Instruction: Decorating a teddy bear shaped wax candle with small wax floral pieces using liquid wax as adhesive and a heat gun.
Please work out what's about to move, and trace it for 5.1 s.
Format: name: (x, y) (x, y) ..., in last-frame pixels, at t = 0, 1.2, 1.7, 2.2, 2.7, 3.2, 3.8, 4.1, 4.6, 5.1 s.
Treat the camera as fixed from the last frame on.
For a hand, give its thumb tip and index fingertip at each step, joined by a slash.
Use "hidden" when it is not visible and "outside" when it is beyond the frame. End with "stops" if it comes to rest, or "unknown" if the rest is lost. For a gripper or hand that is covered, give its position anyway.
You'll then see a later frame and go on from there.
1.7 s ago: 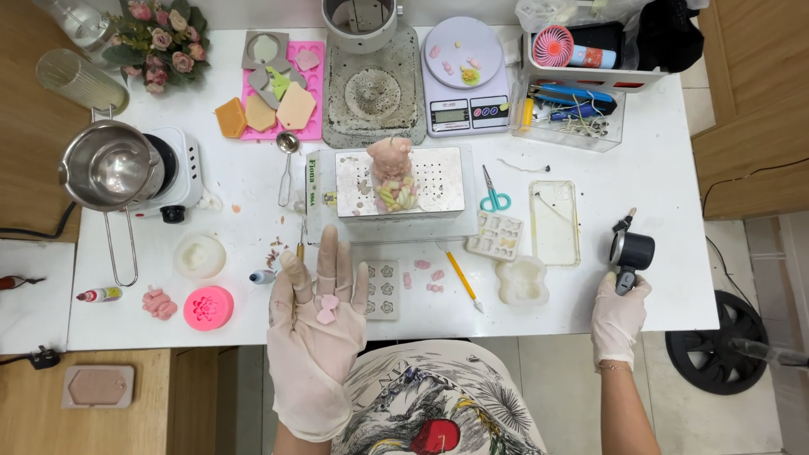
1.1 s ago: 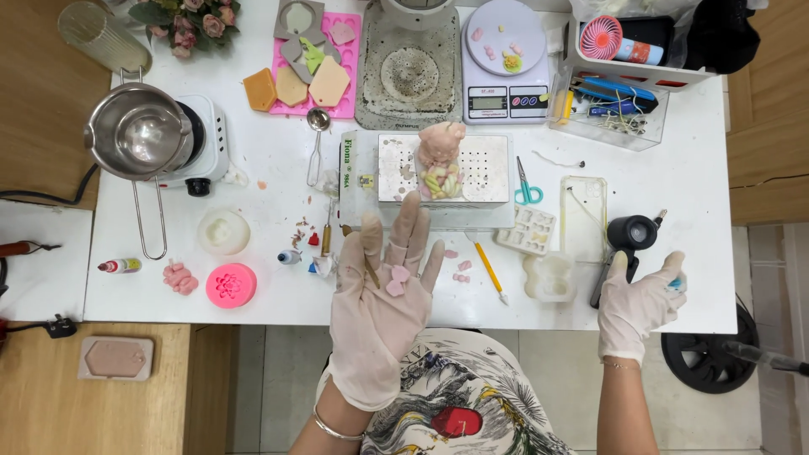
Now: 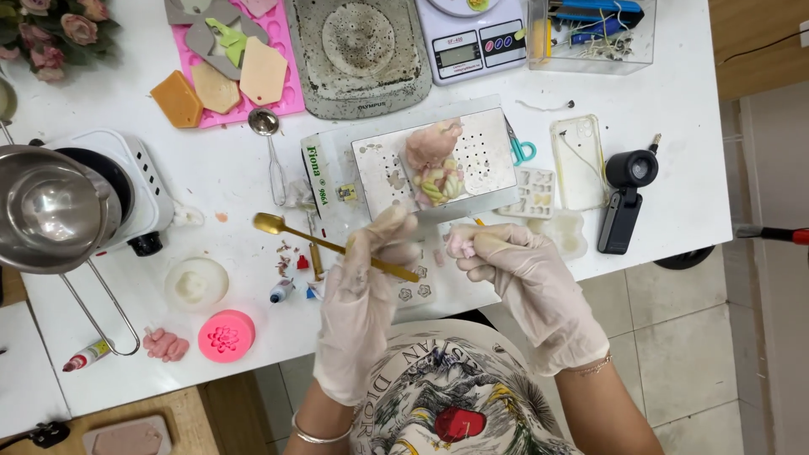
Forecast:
long gold spoon: (336, 248) (372, 206) (442, 282) (643, 199) (613, 199) (492, 250) (188, 223) outside (23, 184) (59, 171)
small pink wax bow: (460, 246) (430, 165) (438, 166) (441, 173) (438, 179) (244, 305) hidden hidden hidden hidden
left hand: (349, 242)/(388, 224) (400, 215)/(409, 188) (469, 287)/(478, 238) (447, 190)/(420, 163) (426, 202)/(430, 185) (257, 308)/(247, 302) (107, 334)/(81, 333) (88, 329)/(74, 323) (127, 311)/(121, 302) (154, 290)/(148, 301)
right hand: (480, 242)/(464, 239) (457, 155)/(461, 155) (477, 316)/(465, 305) (629, 253)/(603, 241) (627, 252)/(598, 239) (546, 249)/(519, 240) (225, 206)/(207, 209) outside/(11, 188) (26, 156)/(41, 167) (68, 150)/(79, 156)

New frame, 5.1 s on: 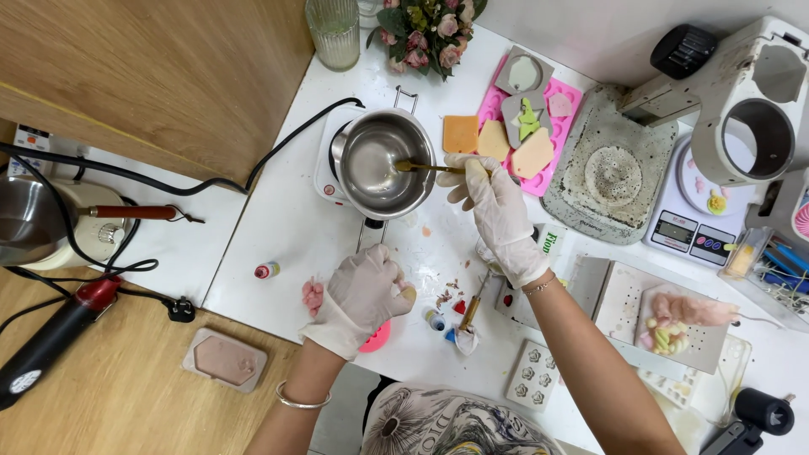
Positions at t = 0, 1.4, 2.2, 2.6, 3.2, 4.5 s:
long gold spoon: (440, 168) (515, 222) (627, 311) (649, 327) (598, 346) (442, 173)
small pink wax bow: hidden hidden (492, 305) (494, 306) (491, 273) (309, 250)
left hand: (403, 283)/(389, 286) (370, 268)/(382, 263) (460, 298)/(488, 299) (464, 299)/(491, 302) (461, 312)/(486, 269) (300, 257)/(315, 254)
right hand: (474, 166)/(453, 164) (621, 213)/(569, 215) (789, 341)/(709, 330) (794, 373)/(701, 343) outside/(702, 400) (474, 163)/(460, 164)

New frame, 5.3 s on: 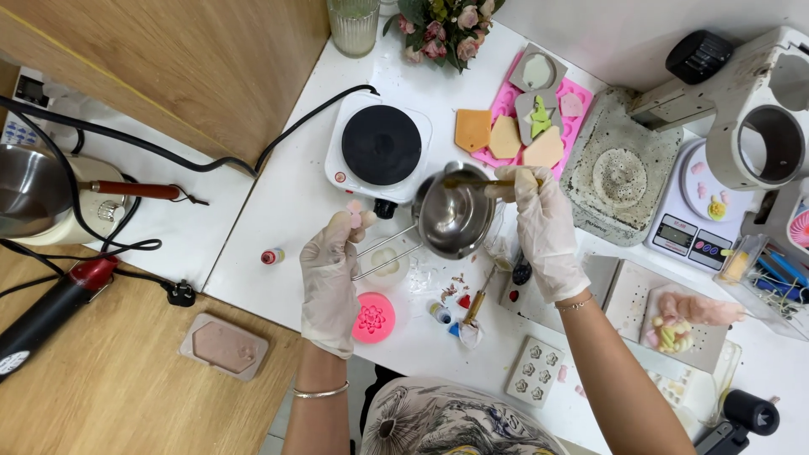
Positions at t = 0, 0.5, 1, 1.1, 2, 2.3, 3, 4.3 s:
long gold spoon: (488, 183) (488, 240) (478, 244) (475, 244) (471, 233) (469, 236) (514, 260) outside
small pink wax bow: (355, 214) (388, 234) (399, 233) (392, 227) (346, 235) (375, 228) (413, 226) (595, 309)
steel melting pot with wire handle: (455, 212) (456, 239) (456, 238) (455, 237) (456, 228) stops
left hand: (349, 219)/(364, 219) (381, 238)/(385, 242) (393, 236)/(403, 238) (385, 232)/(396, 232) (332, 242)/(351, 231) (359, 242)/(383, 247) (398, 244)/(419, 230) (603, 321)/(606, 314)
right hand: (522, 172)/(506, 175) (517, 229)/(501, 237) (517, 220)/(498, 231) (517, 220)/(497, 232) (539, 205)/(500, 216) (546, 210)/(509, 220) (589, 272)/(552, 254) outside

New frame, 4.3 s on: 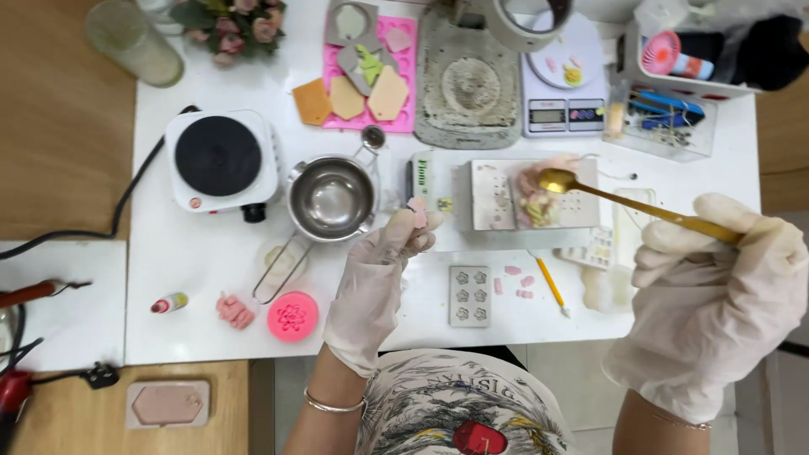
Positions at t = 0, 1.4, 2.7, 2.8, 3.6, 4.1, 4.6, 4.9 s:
long gold spoon: (638, 206) (772, 285) (761, 289) (759, 289) (762, 288) (726, 283) (624, 292) (511, 253)
small pink wax bow: (418, 211) (545, 214) hidden hidden (545, 210) stops
steel melting pot with wire handle: (331, 198) (331, 198) (331, 198) (331, 198) (331, 198) (332, 200) (338, 193) (349, 214)
left hand: (411, 219)/(426, 210) (558, 221)/(547, 209) (595, 266)/(580, 205) (594, 265)/(581, 205) (464, 249)/(396, 210) (314, 284)/(278, 269) (304, 271)/(294, 277) (317, 335)/(307, 325)
right hand: (771, 253)/(701, 243) outside outside/(807, 312) outside/(805, 312) outside outside/(783, 308) (731, 312)/(672, 299) (593, 265)/(545, 251)

